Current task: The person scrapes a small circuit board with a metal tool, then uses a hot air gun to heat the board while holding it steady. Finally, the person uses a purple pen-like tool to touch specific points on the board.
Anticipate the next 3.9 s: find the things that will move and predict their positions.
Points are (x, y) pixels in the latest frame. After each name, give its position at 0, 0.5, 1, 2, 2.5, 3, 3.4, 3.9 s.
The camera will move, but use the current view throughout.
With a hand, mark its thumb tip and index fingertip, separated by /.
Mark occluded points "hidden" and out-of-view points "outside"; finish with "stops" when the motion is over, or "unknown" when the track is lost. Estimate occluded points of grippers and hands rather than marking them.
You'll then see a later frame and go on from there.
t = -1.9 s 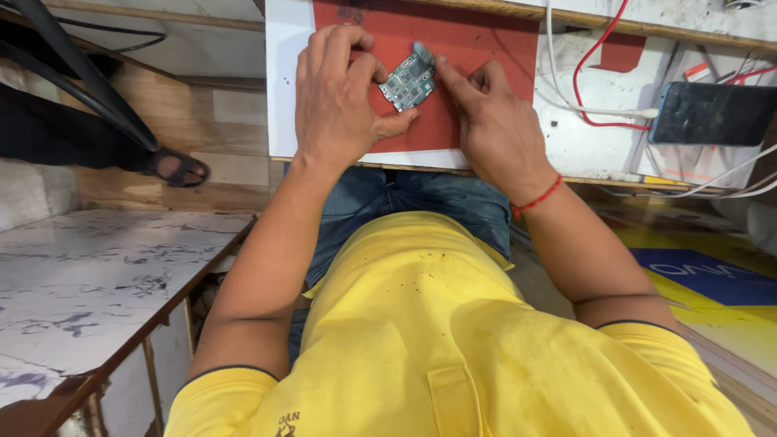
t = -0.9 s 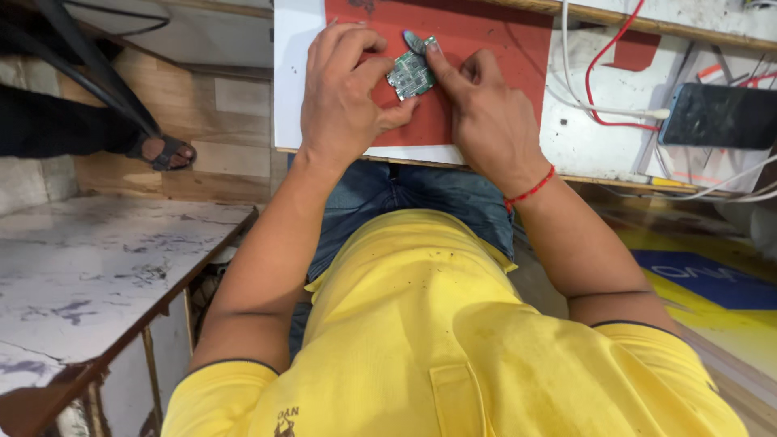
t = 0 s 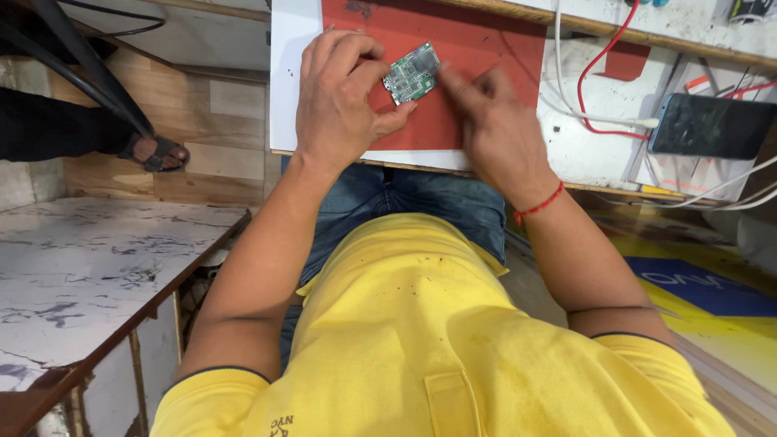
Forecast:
teal and purple cleaning brush: (430, 63) (424, 54) (422, 52) (418, 64) (417, 52) (434, 43) (398, 90) (402, 88)
left hand: (404, 109)/(384, 78) (405, 107)/(384, 66) stops
right hand: (465, 106)/(442, 66) (464, 106)/(440, 57) (464, 106)/(433, 56) (459, 106)/(430, 64) (454, 106)/(426, 64) (460, 95)/(433, 52) (456, 118)/(420, 79) (458, 123)/(421, 81)

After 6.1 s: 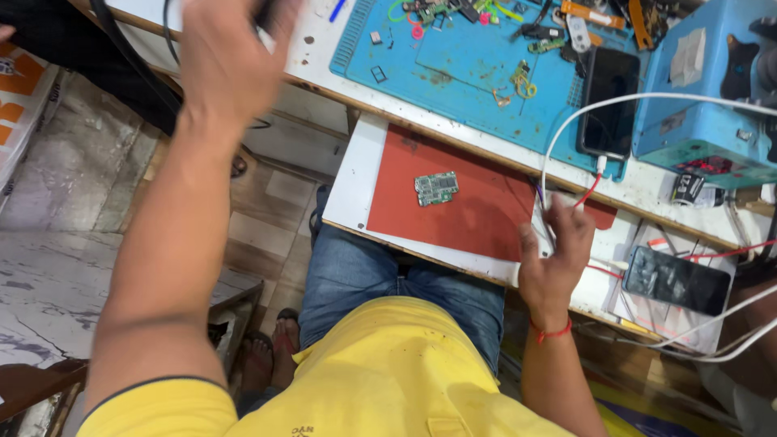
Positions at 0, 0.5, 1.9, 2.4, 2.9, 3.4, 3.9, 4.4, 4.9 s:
teal and purple cleaning brush: (544, 218) (534, 192) stops
black hot air gun with hose: (267, 15) (416, 204) (344, 193) (342, 189) (341, 189) (340, 192) (345, 196) (357, 206) (354, 200)
left hand: (286, 19)/(275, 15) (400, 217)/(399, 181) (376, 175)/(382, 166) (386, 172)/(388, 161) (382, 178)/(385, 172) (382, 175)/(387, 169) (391, 181)/(392, 172) (402, 197)/(398, 183) (397, 188)/(395, 175)
right hand: (527, 223)/(553, 197) (446, 243)/(467, 192) (476, 184)/(466, 160) (457, 188)/(449, 156) (452, 194)/(442, 163) (458, 192)/(450, 164) (451, 186)/(441, 154) stops

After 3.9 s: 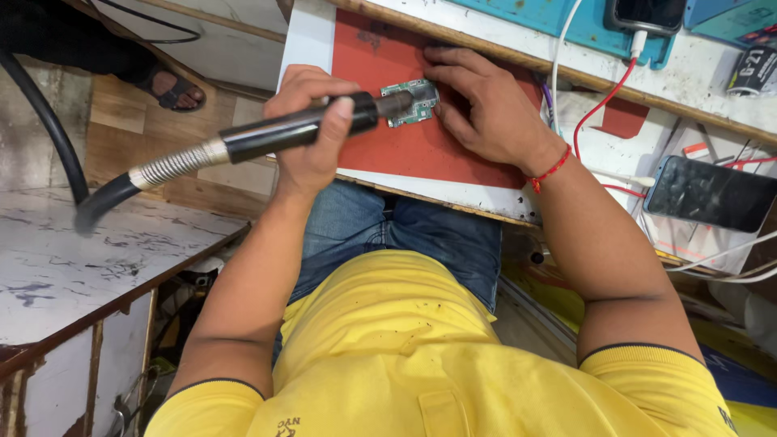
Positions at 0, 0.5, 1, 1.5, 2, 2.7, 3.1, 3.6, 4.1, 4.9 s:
small green circuit board: (410, 102) (410, 88) (411, 88) (417, 100) (418, 98) (428, 101) (423, 103) (417, 103) (418, 100) (418, 96)
black hot air gun with hose: (291, 130) (310, 142) (304, 133) (294, 130) (291, 126) (286, 122) (292, 123) (302, 127) (313, 129) (306, 128)
left hand: (351, 102)/(351, 89) (368, 123)/(361, 104) (360, 112)/(356, 93) (348, 99)/(344, 81) (347, 96)/(345, 82) (339, 91)/(340, 76) (357, 103)/(353, 85) (365, 107)/(357, 84) (375, 114)/(370, 94) (370, 109)/(361, 87)
right hand: (433, 102)/(417, 57) (428, 98)/(417, 56) (428, 99)/(418, 55) (435, 102)/(421, 66) (435, 98)/(421, 62) (455, 106)/(438, 74) (455, 107)/(439, 75) (446, 103)/(437, 68) unknown

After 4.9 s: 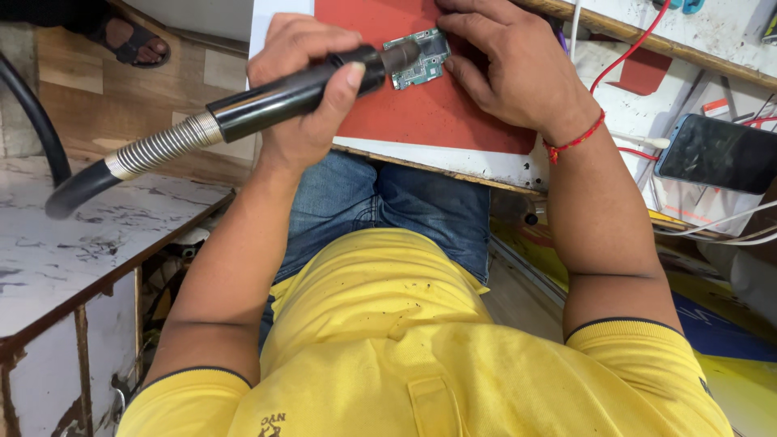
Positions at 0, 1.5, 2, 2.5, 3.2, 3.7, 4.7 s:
small green circuit board: (416, 58) (440, 54) hidden hidden (435, 74) (429, 79) (418, 70)
black hot air gun with hose: (289, 97) (279, 84) (268, 95) (280, 97) (287, 102) (294, 114) (306, 116)
left hand: (363, 74)/(352, 47) (352, 61)/(344, 39) (341, 62)/(328, 69) (356, 73)/(341, 64) (354, 73)/(347, 49) (369, 79)/(365, 68) (369, 90)/(359, 62)
right hand: (457, 65)/(448, 28) (462, 85)/(470, 43) unknown

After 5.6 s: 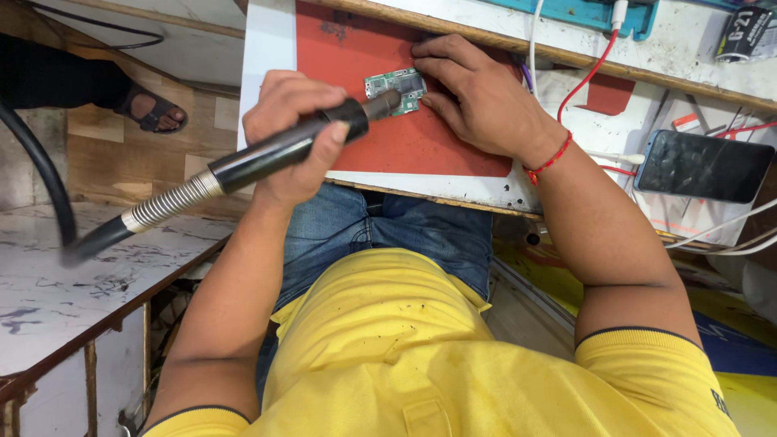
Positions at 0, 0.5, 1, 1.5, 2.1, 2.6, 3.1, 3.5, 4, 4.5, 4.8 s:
black hot air gun with hose: (284, 148) (274, 150) (274, 142) (258, 136) (270, 145) (267, 129) (274, 137) (278, 144) (277, 151) (279, 151) (269, 147)
left hand: (339, 117)/(331, 91) (334, 120)/(329, 97) (335, 119)/(328, 98) (319, 107)/(310, 90) (328, 117)/(321, 96) (333, 108)/(320, 86) (343, 117)/(329, 88) (344, 121)/(332, 94) (340, 130)/(330, 104) (340, 121)/(329, 99) (328, 119)/(318, 97)
right hand: (426, 101)/(417, 64) (422, 120)/(413, 60) (426, 115)/(414, 64) (427, 114)/(414, 64) (427, 116)/(409, 66) (425, 108)/(413, 59) (423, 95)/(412, 57) (426, 98)/(414, 61) stops

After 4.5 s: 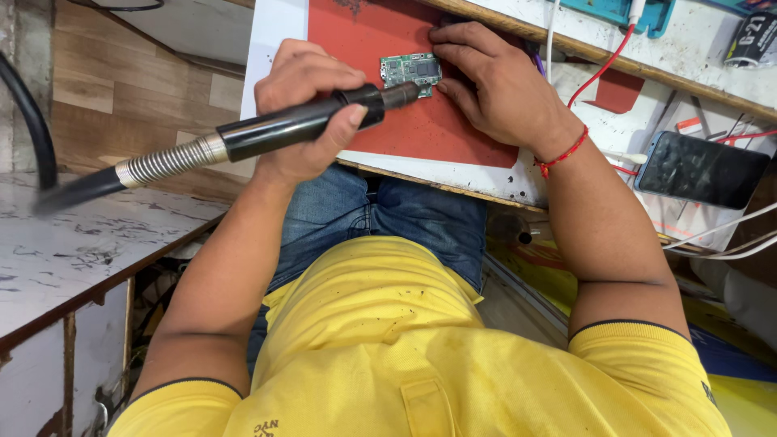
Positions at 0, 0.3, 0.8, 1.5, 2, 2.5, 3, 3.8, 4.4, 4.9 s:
black hot air gun with hose: (294, 125) (284, 120) (287, 111) (284, 116) (279, 108) (278, 105) (277, 103) (293, 118) (278, 100) (286, 107)
left hand: (358, 99)/(348, 77) (347, 96)/(337, 73) (349, 84)/(338, 65) (352, 99)/(344, 74) (345, 89)/(337, 67) (344, 80)/(335, 60) (344, 82)/(335, 60) (357, 92)/(344, 68) (347, 82)/(336, 59) (352, 86)/(343, 59)

